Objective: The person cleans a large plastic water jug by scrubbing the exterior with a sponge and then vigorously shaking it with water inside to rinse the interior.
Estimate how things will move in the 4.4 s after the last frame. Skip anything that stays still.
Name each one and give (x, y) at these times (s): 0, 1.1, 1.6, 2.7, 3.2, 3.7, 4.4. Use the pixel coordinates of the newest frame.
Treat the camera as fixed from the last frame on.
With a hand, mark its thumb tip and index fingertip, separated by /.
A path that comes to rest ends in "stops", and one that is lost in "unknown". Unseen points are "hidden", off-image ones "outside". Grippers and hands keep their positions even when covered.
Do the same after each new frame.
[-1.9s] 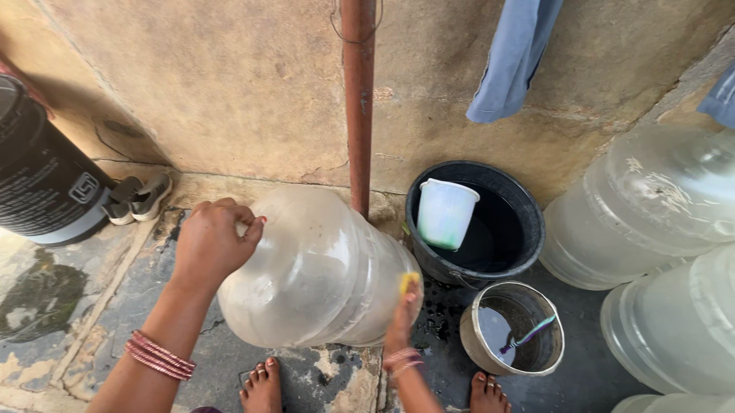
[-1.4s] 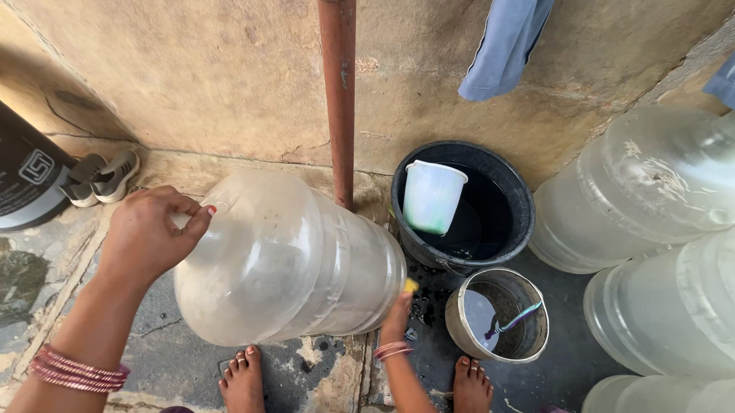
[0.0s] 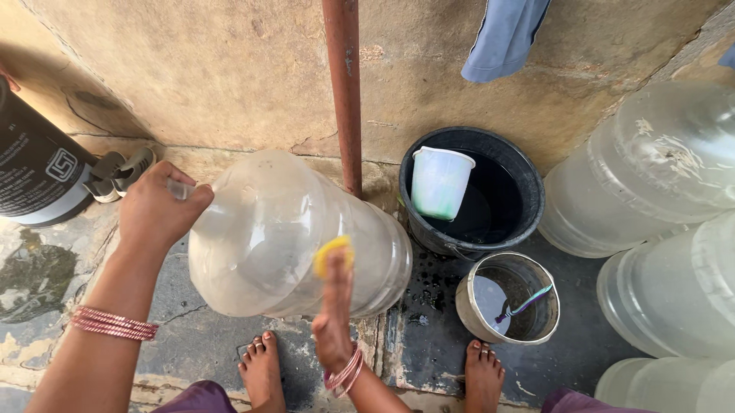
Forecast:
large clear plastic water jug: (296, 239) (294, 235) (292, 236) (276, 232) stops
yellow sponge: (333, 255) (315, 212) (362, 210) hidden (367, 236) (410, 270) (338, 240)
left hand: (209, 194)/(186, 190) (233, 186)/(207, 175) (234, 190)/(208, 178) (191, 191)/(169, 187) (173, 189)/(151, 193) (183, 193)/(156, 192) (188, 188)/(142, 178)
right hand: (332, 311)/(351, 258) (319, 283)/(327, 219) (367, 241)/(371, 207) (422, 272)/(385, 269) (363, 265)/(362, 234) (421, 275)/(409, 270) (348, 262)/(343, 233)

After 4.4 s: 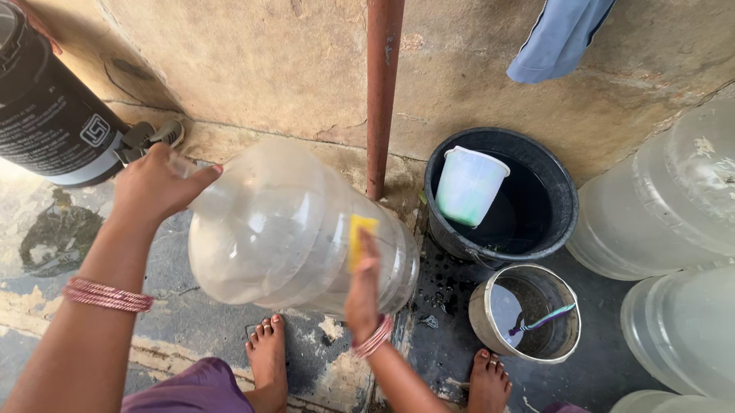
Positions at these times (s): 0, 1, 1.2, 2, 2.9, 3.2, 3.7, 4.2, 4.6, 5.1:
large clear plastic water jug: (301, 229) (290, 231) (291, 227) (299, 224) (298, 241) (287, 237) (287, 238) (291, 234) (274, 230) (260, 235)
yellow sponge: (362, 239) (348, 272) (367, 222) (322, 225) (305, 259) (300, 269) (320, 255) (336, 268) (345, 243) (316, 243)
left hand: (217, 173)/(172, 158) (222, 166)/(202, 164) (211, 168)/(194, 166) (222, 163)/(206, 162) (251, 157)/(240, 153) (244, 160)/(236, 155) (237, 162)/(224, 157) (231, 166)/(216, 160) (192, 174)/(174, 173) (146, 190)/(130, 189)
right hand: (371, 263)/(366, 231) (323, 308)/(356, 260) (361, 243)/(376, 214) (307, 296)/(334, 234) (239, 280)/(197, 266) (288, 327)/(284, 283) (290, 319)/(306, 257) (298, 323)/(328, 275) (322, 296)/(350, 247) (391, 266)/(397, 258)

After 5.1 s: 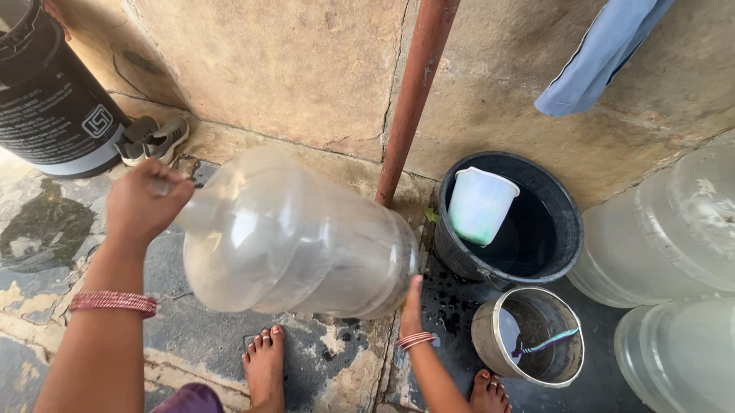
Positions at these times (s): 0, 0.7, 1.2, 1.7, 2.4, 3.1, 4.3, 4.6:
large clear plastic water jug: (296, 239) (322, 257) (334, 260) (317, 254) (314, 233) (310, 235) (320, 278) (316, 283)
yellow sponge: (356, 250) (316, 247) (438, 271) (418, 275) (405, 239) (404, 238) (408, 251) (408, 249)
left hand: (192, 188)/(176, 186) (195, 225)/(185, 228) (205, 240)/(198, 242) (310, 219)/(290, 205) (378, 220)/(371, 202) (376, 216)/(369, 200) (377, 253)/(378, 222) (375, 275)/(375, 240)
right hand: (416, 277)/(418, 269) (290, 313)/(318, 259) (442, 269)/(452, 259) (389, 271)/(422, 269) (423, 250)/(391, 247) (426, 261)/(393, 250) (402, 286)/(397, 255) (385, 279)/(391, 247)

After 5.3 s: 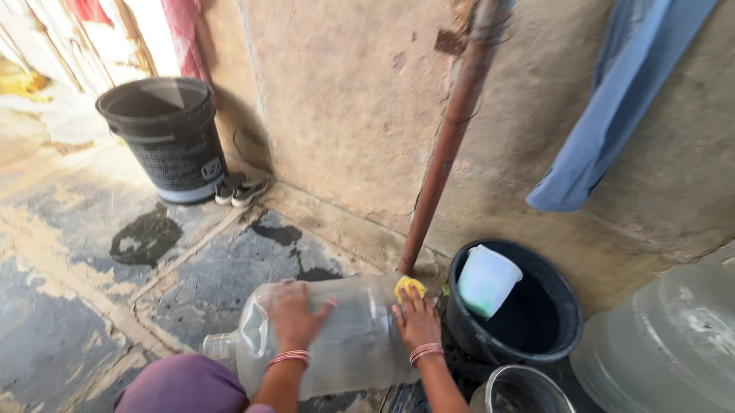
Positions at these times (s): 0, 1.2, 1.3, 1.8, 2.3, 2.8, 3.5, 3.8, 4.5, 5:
large clear plastic water jug: (325, 336) (327, 300) (327, 300) (333, 304) (329, 303) (327, 292) (330, 294) (339, 284) (331, 292) (332, 293)
yellow sponge: (409, 288) (408, 268) (400, 269) (415, 307) (425, 293) (330, 272) (384, 286) (357, 284) (293, 279) (315, 274)
left hand: (338, 309)/(312, 282) (301, 268)/(302, 259) (301, 268)/(302, 258) (278, 276)/(272, 271) (286, 281)/(261, 262) (289, 264)/(268, 253) (282, 263)/(262, 255) (278, 280)/(261, 275) (286, 266)/(261, 261) (286, 263)/(263, 259)
right hand: (395, 310)/(402, 289) (392, 276)/(405, 264) (378, 283)/(394, 266) (395, 317)/(418, 301) (398, 285)/(431, 296) (313, 298)/(334, 277) (357, 306)/(371, 295) (413, 288)/(427, 298) (276, 314)/(298, 282) (298, 306)/(318, 280)

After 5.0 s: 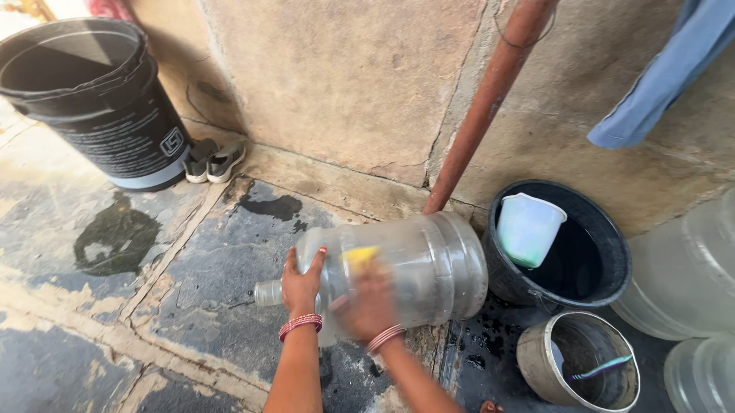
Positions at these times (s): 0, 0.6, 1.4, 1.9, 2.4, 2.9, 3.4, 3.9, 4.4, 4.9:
large clear plastic water jug: (384, 275) (375, 277) (382, 281) (385, 276) (378, 281) (385, 291) (377, 289) (378, 294) (376, 294) (382, 283)
yellow sponge: (362, 259) (482, 275) (410, 267) (342, 302) (486, 272) (361, 269) (455, 264) (472, 282) (477, 256) (370, 291)
left hand: (324, 253)/(288, 250) (316, 284)/(284, 269) (313, 259)/(294, 242) (314, 255)/(296, 239) (305, 280)/(283, 265) (325, 263)/(311, 247) (321, 256)/(310, 241) (312, 259)/(295, 247) (324, 267)/(292, 251) (324, 255)/(296, 241)
right hand: (351, 300)/(367, 265) (463, 264)/(480, 267) (384, 293)/(413, 261) (337, 338)/(348, 295) (477, 263)/(485, 269) (356, 298)/(371, 269) (426, 282)/(449, 262) (441, 308)/(471, 284) (455, 252)/(484, 256) (358, 330)/(373, 301)

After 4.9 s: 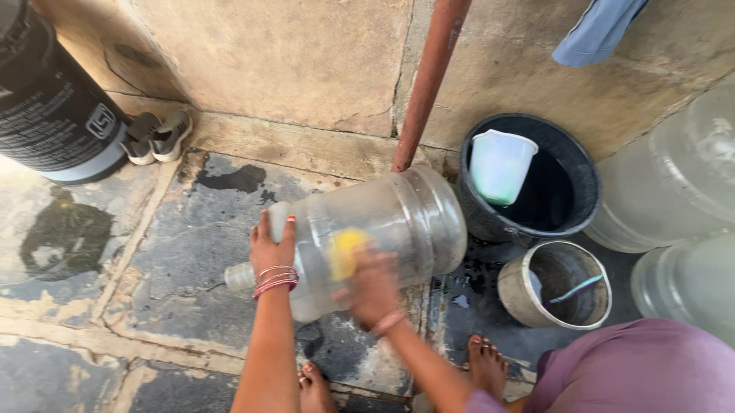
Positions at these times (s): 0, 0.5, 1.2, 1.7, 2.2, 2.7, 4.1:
yellow sponge: (347, 250) (311, 258) (469, 210) (337, 240) (424, 203) (414, 237) (440, 223)
left hand: (293, 220)/(262, 210) (295, 217)/(266, 208) (277, 253)/(259, 251) (293, 227)/(250, 224) (288, 220)/(248, 218) (281, 219)/(252, 215) (279, 220)/(259, 210)
right hand: (339, 291)/(351, 260) (301, 320)/(308, 269) (455, 202)/(464, 210) (333, 283)/(343, 250) (415, 223)/(419, 203) (416, 256)/(416, 233) (414, 242)/(440, 215)

